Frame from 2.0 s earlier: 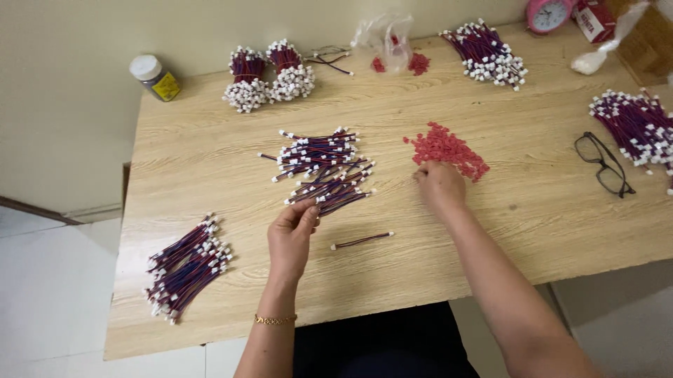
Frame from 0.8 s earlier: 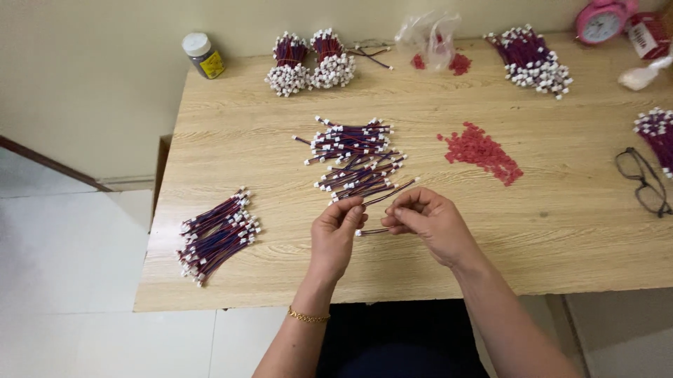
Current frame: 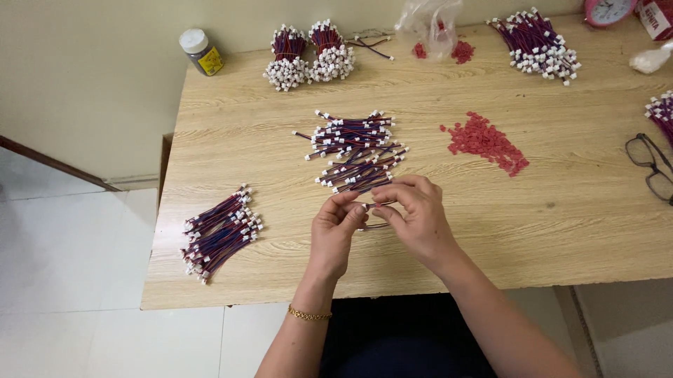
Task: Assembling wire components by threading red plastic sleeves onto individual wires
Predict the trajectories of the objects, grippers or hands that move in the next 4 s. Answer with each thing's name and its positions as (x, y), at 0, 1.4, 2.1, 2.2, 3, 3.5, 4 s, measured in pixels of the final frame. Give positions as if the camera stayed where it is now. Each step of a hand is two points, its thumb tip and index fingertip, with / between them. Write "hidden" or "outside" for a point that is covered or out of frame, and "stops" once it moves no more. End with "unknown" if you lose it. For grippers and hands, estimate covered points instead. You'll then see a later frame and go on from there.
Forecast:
red and blue wire with white connectors: (387, 203) (390, 221) stops
red and blue wire with white connectors: hidden hidden hidden hidden (372, 189) (386, 187) (385, 196)
left hand: (363, 208)/(357, 194) (366, 224)/(367, 214) (337, 168)/(335, 161) (337, 169)/(336, 164) (347, 197)/(348, 190) (363, 206)/(361, 196) (358, 203)/(358, 194)
right hand: (371, 209)/(374, 201) (395, 203)/(395, 192) (467, 172)/(467, 163) (473, 170)/(472, 161) (435, 182)/(429, 173) (416, 190)/(409, 186) (382, 199)/(375, 198)

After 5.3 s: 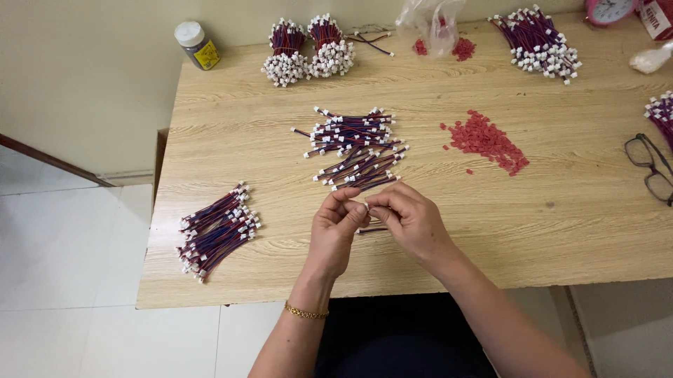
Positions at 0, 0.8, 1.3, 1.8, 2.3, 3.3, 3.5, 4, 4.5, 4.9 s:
red and blue wire with white connectors: hidden hidden hidden hidden hidden (376, 158) (397, 175) (375, 198) (381, 199) (381, 208)
small red plastic sleeve: (469, 171) (469, 171) (469, 171) (471, 171) (448, 175) (377, 185) (363, 186) (362, 199) (370, 198) hidden
left hand: (364, 207)/(358, 191) (367, 224)/(365, 201) (343, 179)/(339, 172) (360, 182)/(356, 174) (351, 180)/(348, 173) (336, 175)/(339, 161) (349, 186)/(346, 171) (354, 199)/(350, 182) (362, 198)/(356, 180) (369, 208)/(364, 188)
right hand: (370, 207)/(366, 202) (364, 226)/(361, 219) (405, 206)/(395, 192) (471, 178)/(478, 169) (476, 167)/(479, 169) (378, 189)/(378, 175) (367, 191)/(361, 183) (363, 202)/(360, 198) (372, 202)/(366, 194) (373, 209)/(370, 209)

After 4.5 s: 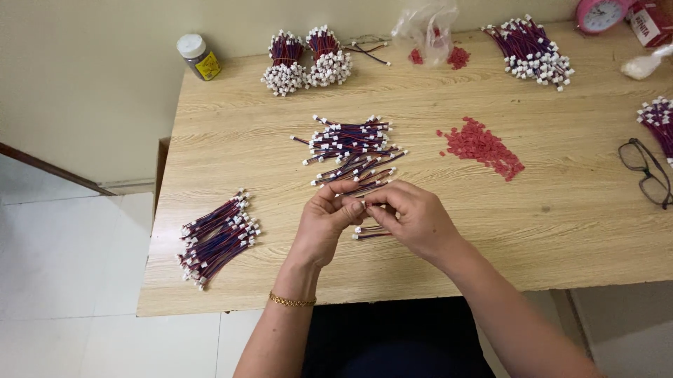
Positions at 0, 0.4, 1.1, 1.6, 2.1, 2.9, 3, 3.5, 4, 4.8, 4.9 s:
red and blue wire with white connectors: (379, 205) (378, 214) (384, 248) (373, 225) (368, 230) stops
red and blue wire with white connectors: hidden hidden hidden hidden (367, 191) (390, 183) (382, 177) (380, 191) (374, 199) (378, 214) (383, 218)
left hand: (360, 205)/(354, 186) (367, 214)/(362, 195) (365, 256)/(368, 236) (348, 219)/(346, 214) (346, 185)/(345, 181) (348, 196)/(344, 189) (350, 200)/(344, 189) (356, 208)/(351, 194) (355, 209)/(352, 197) (375, 225)/(370, 208) (368, 230)/(365, 222)
right hand: (370, 208)/(364, 200) (371, 215)/(368, 215) (363, 257)/(363, 252) (437, 163)/(441, 154) (440, 154)/(444, 156) (360, 199)/(354, 193) (356, 203)/(355, 196) (358, 215)/(358, 210) (357, 214)/(356, 207) (384, 217)/(381, 209) (425, 176)/(422, 170)

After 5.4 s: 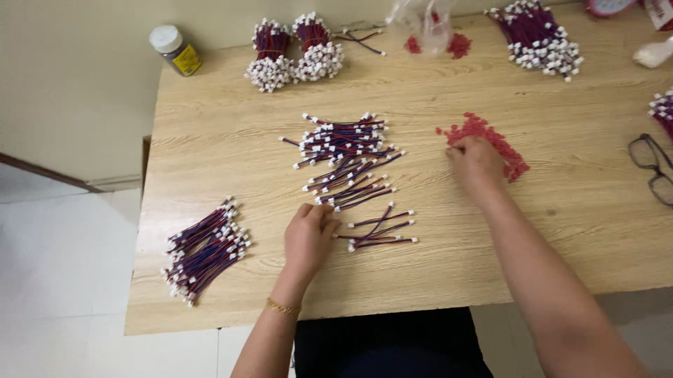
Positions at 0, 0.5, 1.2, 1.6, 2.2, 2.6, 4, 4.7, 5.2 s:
red and blue wire with white connectors: (364, 198) (363, 201) (371, 222) (380, 232) (382, 239) (380, 239) (376, 239) stops
left hand: (338, 223)/(332, 212) (340, 215)/(336, 210) (353, 222)/(354, 213) (363, 232)/(356, 214) (359, 234)/(355, 217) (362, 239)/(359, 221) (360, 242)/(356, 220) (353, 242)/(353, 236) (334, 216)/(329, 208)
right hand: (449, 153)/(455, 148) (436, 184)/(435, 172) (379, 232)/(378, 217) (368, 240)/(366, 234) (367, 244)/(364, 237) (366, 242)/(363, 234) (367, 249)/(361, 241) (444, 164)/(447, 157) (445, 153)/(448, 151)

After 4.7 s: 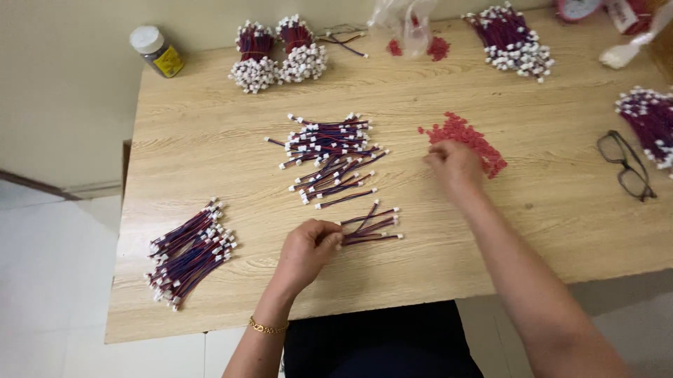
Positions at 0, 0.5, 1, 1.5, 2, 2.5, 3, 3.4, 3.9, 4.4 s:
red and blue wire with white connectors: (347, 198) (343, 196) (336, 196) (378, 212) (359, 236) (360, 246) (347, 228) (367, 218) hidden hidden
left hand: (341, 237)/(341, 231) (322, 212)/(317, 204) (331, 211)/(324, 200) (334, 216)/(334, 206) (341, 228)/(337, 212) (346, 253)/(340, 229) (338, 228)/(334, 210) (325, 201)/(321, 194) (323, 205)/(319, 202) (320, 208)/(317, 202)
right hand: (428, 159)/(430, 152) (428, 149)/(431, 147) (387, 187)/(383, 181) (345, 230)/(339, 223) (348, 235)/(345, 233) (347, 258)/(344, 254) (342, 228)/(338, 222) (409, 181)/(405, 171) (448, 171)/(442, 165) (429, 183)/(434, 177)

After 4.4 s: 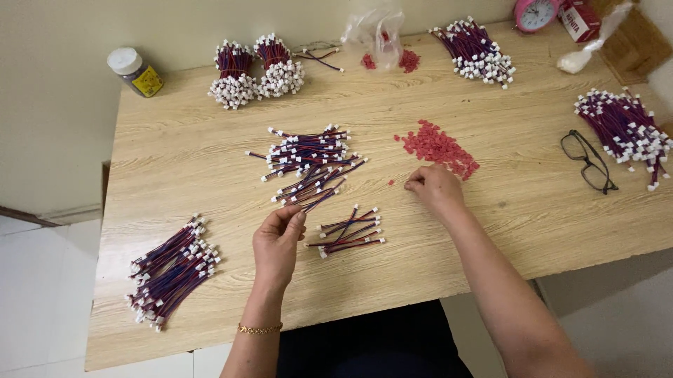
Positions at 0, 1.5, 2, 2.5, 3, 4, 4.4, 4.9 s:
red and blue wire with white connectors: (319, 202) (340, 231) (344, 240) (335, 241) (335, 241) hidden hidden hidden
red and blue wire with white connectors: hidden (308, 204) (308, 204) (308, 204) (309, 204) (341, 198) (329, 226) (329, 234)
small red plastic sleeve: (391, 182) (391, 182) (391, 182) hidden hidden (327, 220) (318, 226) (318, 231)
left hand: (302, 216)/(299, 210) (323, 234)/(318, 218) (329, 250)/(325, 227) (307, 234)/(303, 223) (289, 217)/(285, 214) (306, 221)/(301, 206) (312, 225)/(310, 216) (315, 227)/(310, 213)
right hand: (407, 186)/(412, 181) (327, 237)/(322, 231) (328, 255)/(325, 247) (385, 192)/(390, 178) (393, 175)/(397, 176) (334, 230)/(330, 215) (323, 233)/(316, 225) (318, 232)/(313, 228)

